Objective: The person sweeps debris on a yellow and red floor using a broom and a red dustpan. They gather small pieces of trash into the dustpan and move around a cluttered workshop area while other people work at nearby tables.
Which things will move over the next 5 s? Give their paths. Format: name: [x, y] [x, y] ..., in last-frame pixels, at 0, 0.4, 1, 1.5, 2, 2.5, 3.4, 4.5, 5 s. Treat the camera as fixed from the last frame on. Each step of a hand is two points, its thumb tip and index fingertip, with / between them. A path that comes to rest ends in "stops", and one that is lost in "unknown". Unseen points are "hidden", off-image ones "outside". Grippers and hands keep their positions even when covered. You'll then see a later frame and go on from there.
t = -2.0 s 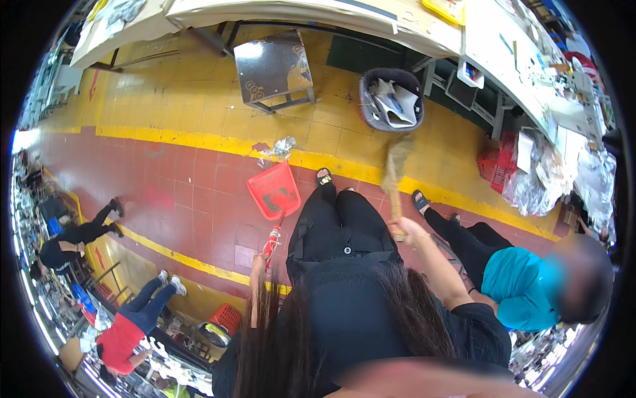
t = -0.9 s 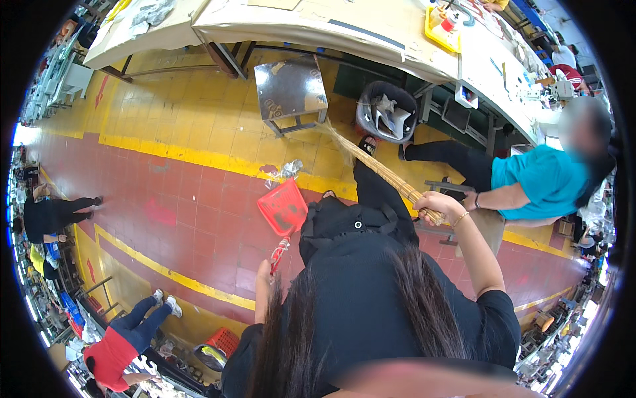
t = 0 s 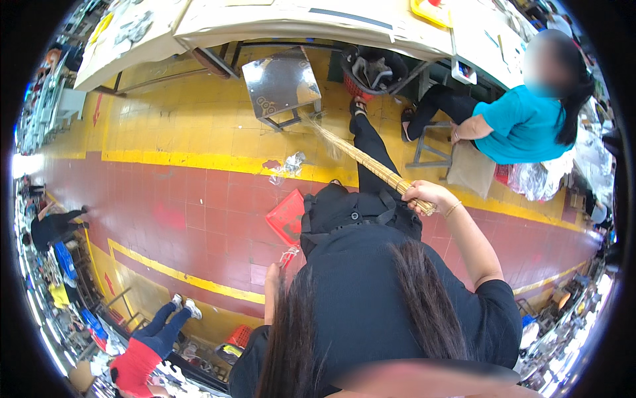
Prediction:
straw broom: [360, 157] [389, 153] [411, 139] [403, 160] [351, 196] [337, 208] [228, 210] [339, 99] [351, 91]
red long-handled dustpan: [286, 217] [290, 208] [305, 208] [309, 240] [286, 255] [244, 251] [237, 271] [216, 192] [216, 180]
pile of plastic and paper scraps: [291, 164] [291, 164] [291, 164] [291, 164] [291, 164] [291, 164] [181, 194] [205, 154] [205, 154]
left hand: [280, 264]/[282, 271] [283, 263]/[285, 271] [296, 289]/[294, 288] [308, 304]/[309, 308] [301, 315]/[305, 317] [256, 309]/[259, 312] [242, 319]/[244, 323] [213, 268]/[216, 271] [213, 241]/[215, 244]
right hand: [405, 198]/[409, 200] [462, 210]/[461, 201] [443, 189]/[443, 181] [462, 218]/[459, 209] [374, 239]/[376, 230] [382, 274]/[383, 265] [266, 250]/[268, 245] [342, 126]/[344, 126] [366, 137]/[369, 136]

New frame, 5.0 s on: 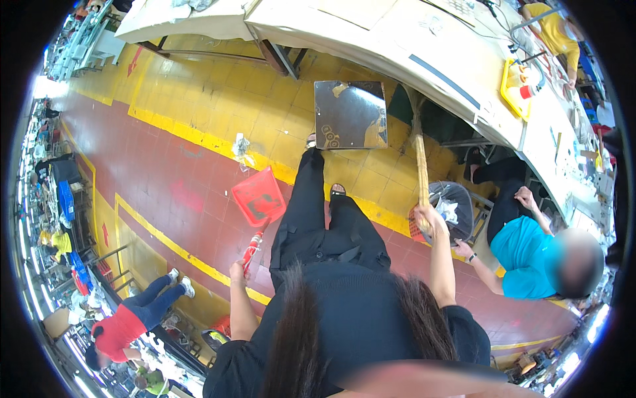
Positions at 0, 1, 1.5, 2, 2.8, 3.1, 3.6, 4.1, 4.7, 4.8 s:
straw broom: [420, 159] [421, 123] [322, 97] [315, 98] [281, 140] [289, 156] [228, 175] [240, 118] [137, 121] [124, 122]
red long-handled dustpan: [258, 198] [242, 211] [217, 211] [202, 168] [198, 165] [189, 174] [171, 174] [156, 158] [141, 164] [140, 165]
left hand: [243, 258]/[244, 261] [240, 271]/[242, 275] [207, 270]/[207, 274] [185, 228]/[186, 232] [172, 217]/[171, 216] [169, 227]/[168, 226] [155, 225]/[153, 225] [141, 205]/[141, 205] [135, 198]/[134, 200] [135, 199]/[135, 201]
right hand: [419, 210]/[422, 210] [426, 123]/[431, 124] [319, 127]/[324, 127] [348, 162]/[354, 156] [309, 202]/[314, 194] [294, 229]/[300, 221] [232, 224]/[234, 222] [238, 168]/[247, 164] [130, 162]/[136, 157] [122, 154]/[128, 149]

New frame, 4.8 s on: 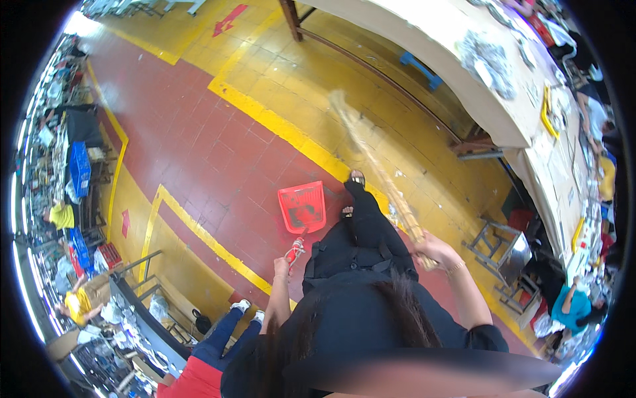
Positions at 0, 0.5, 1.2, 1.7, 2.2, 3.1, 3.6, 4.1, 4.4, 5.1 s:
straw broom: [380, 174] [237, 117] [367, 83] [382, 49] [362, 45] [379, 30] [402, 55] [415, 71] [343, 61] [370, 125]
red long-handled dustpan: [302, 208] [287, 189] [263, 121] [278, 68] [298, 65] [293, 63] [307, 69] [299, 75] [292, 73] [290, 92]
left hand: [289, 258]/[290, 261] [286, 255]/[289, 260] [238, 181]/[238, 185] [232, 103]/[230, 105] [217, 79]/[215, 82] [224, 60]/[222, 61] [231, 56]/[229, 57] [236, 55]/[234, 56] [233, 56]/[231, 58] [235, 74]/[232, 77]
right hand: [412, 250]/[415, 243] [270, 134]/[273, 134] [388, 126]/[386, 131] [390, 98]/[389, 106] [352, 50]/[351, 53] [356, 17]/[360, 25] [380, 40]/[387, 53] [385, 55]/[390, 65] [297, 106]/[312, 105] [347, 164]/[354, 162]

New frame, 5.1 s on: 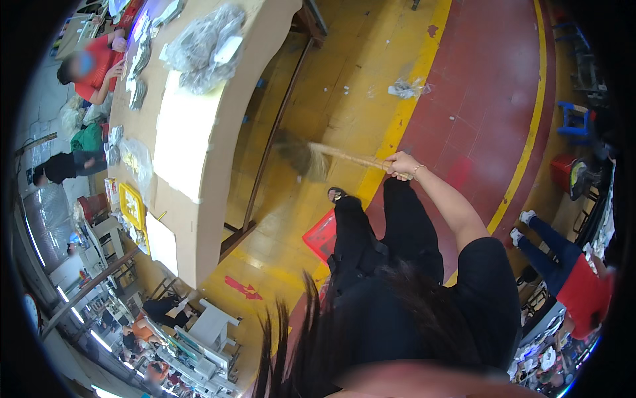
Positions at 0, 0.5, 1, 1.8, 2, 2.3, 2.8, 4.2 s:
straw broom: [340, 154] [437, 104] [388, 160] [433, 81] [450, 62] [471, 59] [476, 62] [466, 12]
red long-handled dustpan: [321, 237] [330, 216] [330, 217] [344, 160] [356, 142] [360, 123] [371, 121] [368, 111]
left hand: [313, 295]/[316, 296] [331, 282]/[336, 283] [314, 262]/[319, 265] [334, 234]/[341, 236] [346, 225]/[352, 226] [359, 213]/[366, 215] [353, 190]/[359, 192] [354, 180]/[353, 183]
right hand: [389, 173]/[384, 163] [466, 156]/[462, 141] [440, 198]/[433, 184] [486, 151]/[479, 133] [512, 123]/[499, 109] [534, 113]/[520, 102] [533, 116]/[521, 105] [523, 59]/[516, 46]

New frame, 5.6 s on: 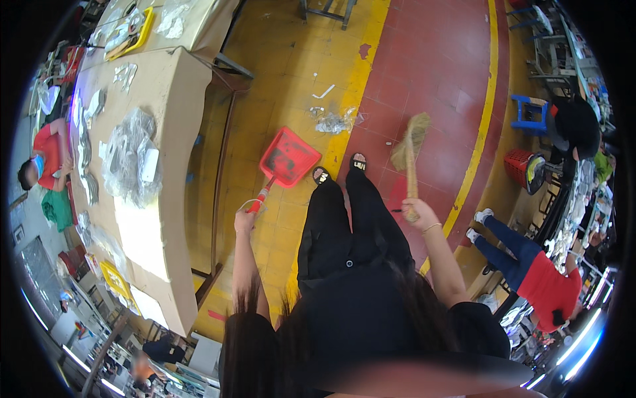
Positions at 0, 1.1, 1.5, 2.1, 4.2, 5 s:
straw broom: [410, 167] [358, 81] [332, 151] [373, 140] [305, 161] [251, 157]
red long-handled dustpan: [289, 157] [288, 150] [291, 149] [289, 153] [278, 198] [273, 212]
pile of plastic and paper scraps: [334, 122] [334, 122] [321, 132] [287, 160] [279, 204] [277, 216]
left hand: [254, 212]/[251, 211] [270, 198]/[267, 202] [277, 201]/[274, 196] [264, 213]/[261, 206] [288, 256]/[285, 253] [300, 259]/[299, 256]
right hand: [405, 200]/[408, 200] [402, 131]/[403, 120] [384, 210]/[386, 197] [442, 214]/[440, 196] [369, 198]/[368, 185] [308, 165]/[304, 154]

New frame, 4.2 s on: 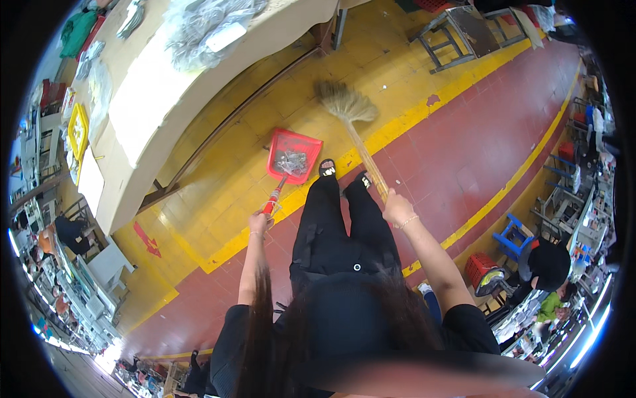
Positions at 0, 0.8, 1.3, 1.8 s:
straw broom: [359, 142] [320, 103] [330, 153] [377, 150]
red long-handled dustpan: [294, 156] [281, 166] [280, 167] [275, 169]
pile of plastic and paper scraps: [291, 162] [282, 172] [281, 173] [269, 175]
left hand: [268, 214]/[264, 209] [277, 223]/[276, 220] [274, 224]/[272, 221] [248, 230]/[247, 223]
right hand: [391, 209]/[395, 197] [367, 147]/[368, 137] [414, 175]/[409, 163] [401, 219]/[405, 208]

